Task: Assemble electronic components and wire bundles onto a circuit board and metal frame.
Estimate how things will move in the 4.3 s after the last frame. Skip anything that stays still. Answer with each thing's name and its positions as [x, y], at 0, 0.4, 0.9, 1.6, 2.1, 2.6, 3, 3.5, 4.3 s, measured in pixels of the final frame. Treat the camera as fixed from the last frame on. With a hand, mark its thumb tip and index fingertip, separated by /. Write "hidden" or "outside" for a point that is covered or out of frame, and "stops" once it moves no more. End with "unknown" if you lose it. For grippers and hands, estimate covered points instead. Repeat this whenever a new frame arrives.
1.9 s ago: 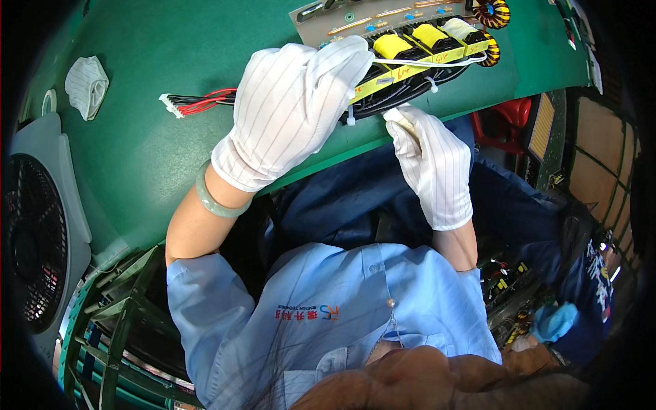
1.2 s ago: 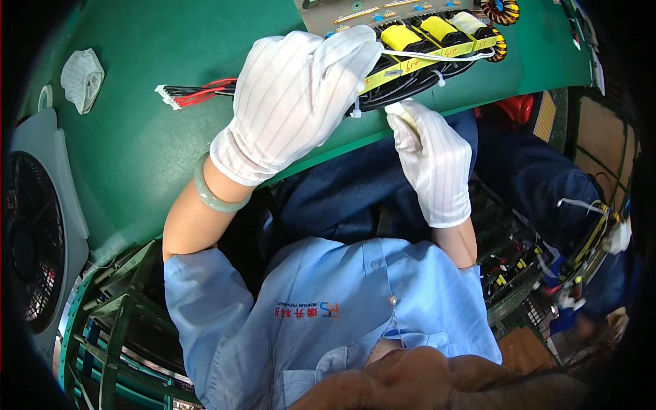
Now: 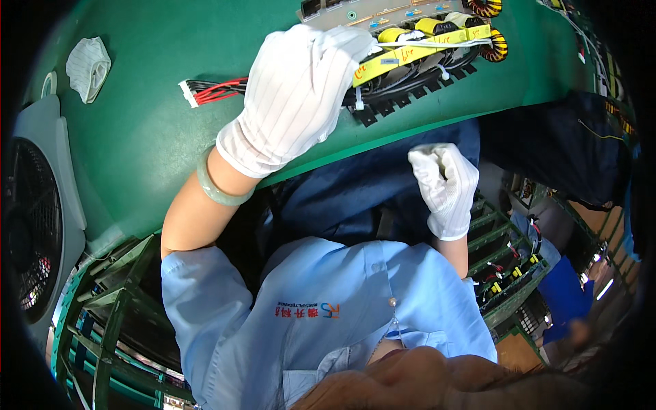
circuit board with yellow transformers and wire bundle: [402, 53] [412, 61] stops
small flat metal blade tool: [436, 162] [433, 117] [429, 121] [426, 126] [427, 123] [425, 127] [418, 129] [425, 126] [426, 123]
left hand: [341, 75]/[357, 50] [348, 100]/[377, 62] [331, 103]/[380, 64] [347, 104]/[382, 65] [349, 104]/[382, 68] [339, 102]/[385, 67] [351, 112]/[384, 69] [352, 113]/[384, 71] [358, 106]/[392, 64]
right hand: [408, 157]/[424, 154] [425, 123]/[440, 105] [418, 121]/[427, 113] [416, 121]/[424, 114] [414, 120]/[422, 115] [414, 122]/[423, 118] [407, 123]/[416, 118] [414, 122]/[423, 117] [415, 125]/[425, 117]

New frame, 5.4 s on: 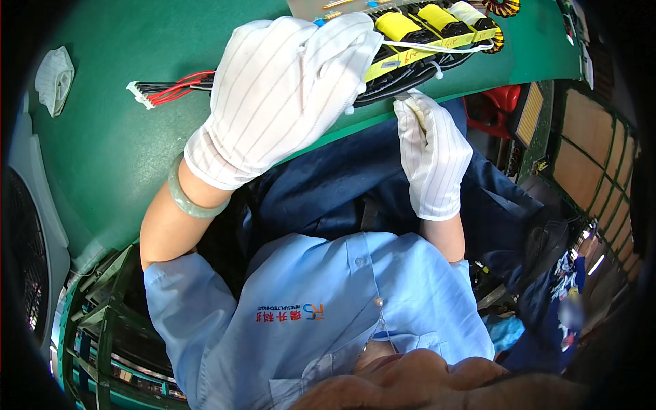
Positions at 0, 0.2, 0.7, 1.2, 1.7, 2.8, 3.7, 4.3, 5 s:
circuit board with yellow transformers and wire bundle: [400, 43] [399, 43] [398, 43] [395, 44] [393, 37] [379, 22] [376, 24] stops
small flat metal blade tool: [411, 105] [410, 104] [411, 105] [391, 117] [429, 132] [408, 104] [399, 98] [397, 96] [391, 98]
left hand: [337, 85]/[368, 44] [340, 84]/[369, 42] [340, 84]/[367, 44] [335, 88]/[364, 45] [334, 81]/[354, 42] [281, 68]/[306, 17] [280, 67]/[305, 16] [274, 63]/[300, 15] [273, 64]/[299, 16]
right hand: [402, 107]/[411, 98] [399, 108]/[408, 99] [400, 109]/[410, 99] [383, 128]/[390, 119] [393, 121]/[423, 138] [401, 109]/[414, 88] [391, 101]/[406, 90] [390, 101]/[404, 87] [384, 104]/[394, 87]

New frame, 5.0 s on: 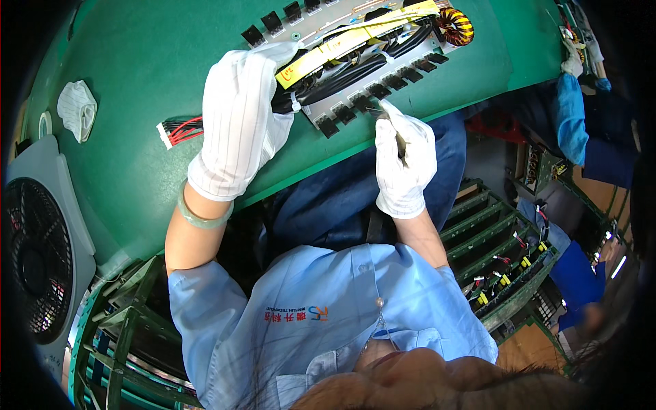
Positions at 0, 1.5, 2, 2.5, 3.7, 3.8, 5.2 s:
circuit board with yellow transformers and wire bundle: [359, 51] [360, 48] [370, 58] [376, 58] [375, 21] [373, 21] [344, 19]
small flat metal blade tool: [384, 118] [398, 165] [386, 167] [383, 147] [457, 79] [454, 66] [383, 30]
left hand: [272, 96]/[287, 52] [280, 97]/[300, 50] [311, 107]/[324, 54] [314, 110]/[333, 50] [355, 100]/outside [364, 102]/outside [310, 101]/outside
right hand: [379, 124]/[386, 107] [368, 160]/[384, 148] [367, 171]/[374, 128] [373, 148]/[380, 138] [436, 73]/[457, 53] [433, 59]/[455, 41] [384, 37]/[406, 14]

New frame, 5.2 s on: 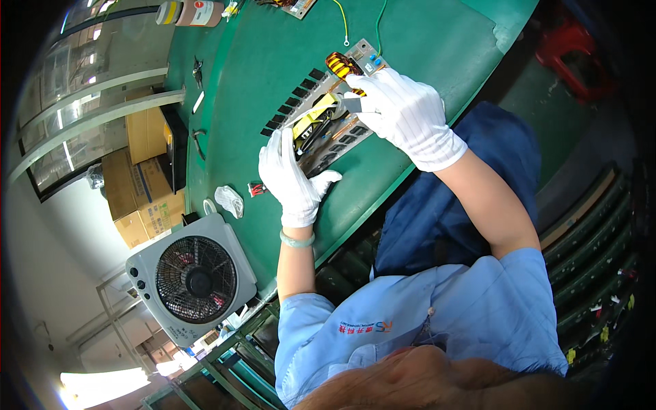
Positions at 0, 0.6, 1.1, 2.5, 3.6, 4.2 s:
circuit board with yellow transformers and wire bundle: [328, 115] [333, 133] [341, 147] [356, 149] [352, 136] [379, 118]
small flat metal blade tool: [354, 104] [372, 97] [361, 88] [371, 70] hidden [452, 63]
left hand: [348, 174]/[286, 129] [362, 192]/[307, 152] [288, 150]/[308, 98] [328, 139]/[321, 96] [323, 199]/[297, 179] [348, 181]/[328, 156]
right hand: [363, 104]/[355, 80] [373, 102]/[359, 80] [355, 89]/[374, 85] [352, 79]/[380, 71] [377, 97]/[396, 87] [429, 66]/[447, 58]

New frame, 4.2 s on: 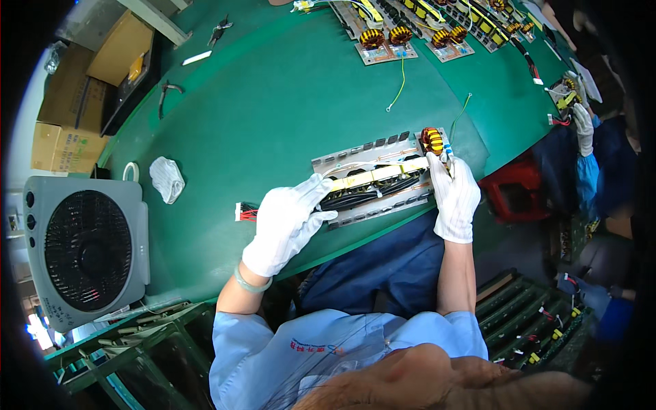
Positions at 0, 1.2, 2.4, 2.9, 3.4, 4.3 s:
circuit board with yellow transformers and wire bundle: [381, 178] [415, 159] [422, 158] [422, 158] [423, 159] [446, 156]
small flat metal blade tool: [448, 167] hidden [383, 250] [374, 251] [375, 252] hidden
left hand: [331, 217]/[327, 187] [284, 171]/[280, 164] [327, 229]/[331, 209] [327, 228]/[327, 206] [327, 227]/[328, 206] [334, 250]/[342, 227]
right hand: [431, 161]/[446, 162] [434, 190]/[437, 176] [365, 248]/[364, 230] [355, 253]/[353, 230] [355, 254]/[352, 232] [427, 216]/[425, 205]

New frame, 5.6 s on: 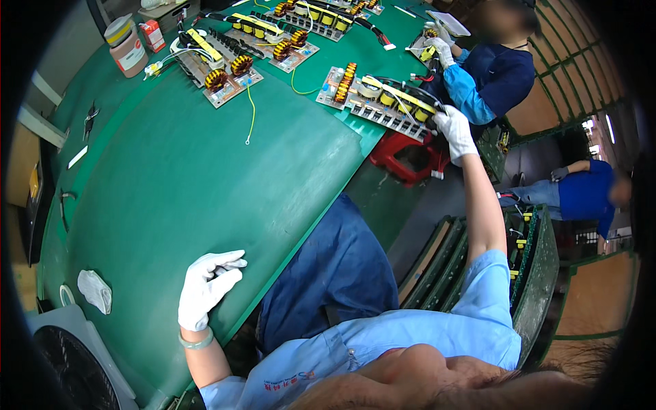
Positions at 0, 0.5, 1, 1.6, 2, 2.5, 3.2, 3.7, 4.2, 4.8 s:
circuit board with yellow transformers and wire bundle: [379, 100] [373, 93] [367, 91] [390, 90] stops
small flat metal blade tool: hidden hidden [367, 78] [342, 89] [319, 101] [279, 191] [276, 198] [278, 195] [298, 191] [336, 186]
circuit board with yellow transformers and wire bundle: [213, 64] [213, 64] [213, 64] [213, 64] [213, 64] [213, 64] [213, 63] [218, 81] [224, 179] [208, 214]
left hand: [241, 276]/[240, 256] [230, 272]/[229, 253] [226, 272]/[225, 252] [228, 275]/[228, 255] [193, 265]/[196, 246] [211, 216]/[206, 204] [216, 88]/[205, 83] [220, 108]/[208, 106] [250, 223]/[237, 215] [258, 217]/[243, 205]
right hand: [434, 116]/[435, 115] [436, 103]/[439, 88] [371, 90]/[377, 72] [387, 77]/[398, 80] [329, 106]/[332, 94] [285, 185]/[280, 172] [281, 190]/[279, 173] [283, 185]/[279, 173] [305, 177]/[294, 163] [311, 180]/[309, 161]

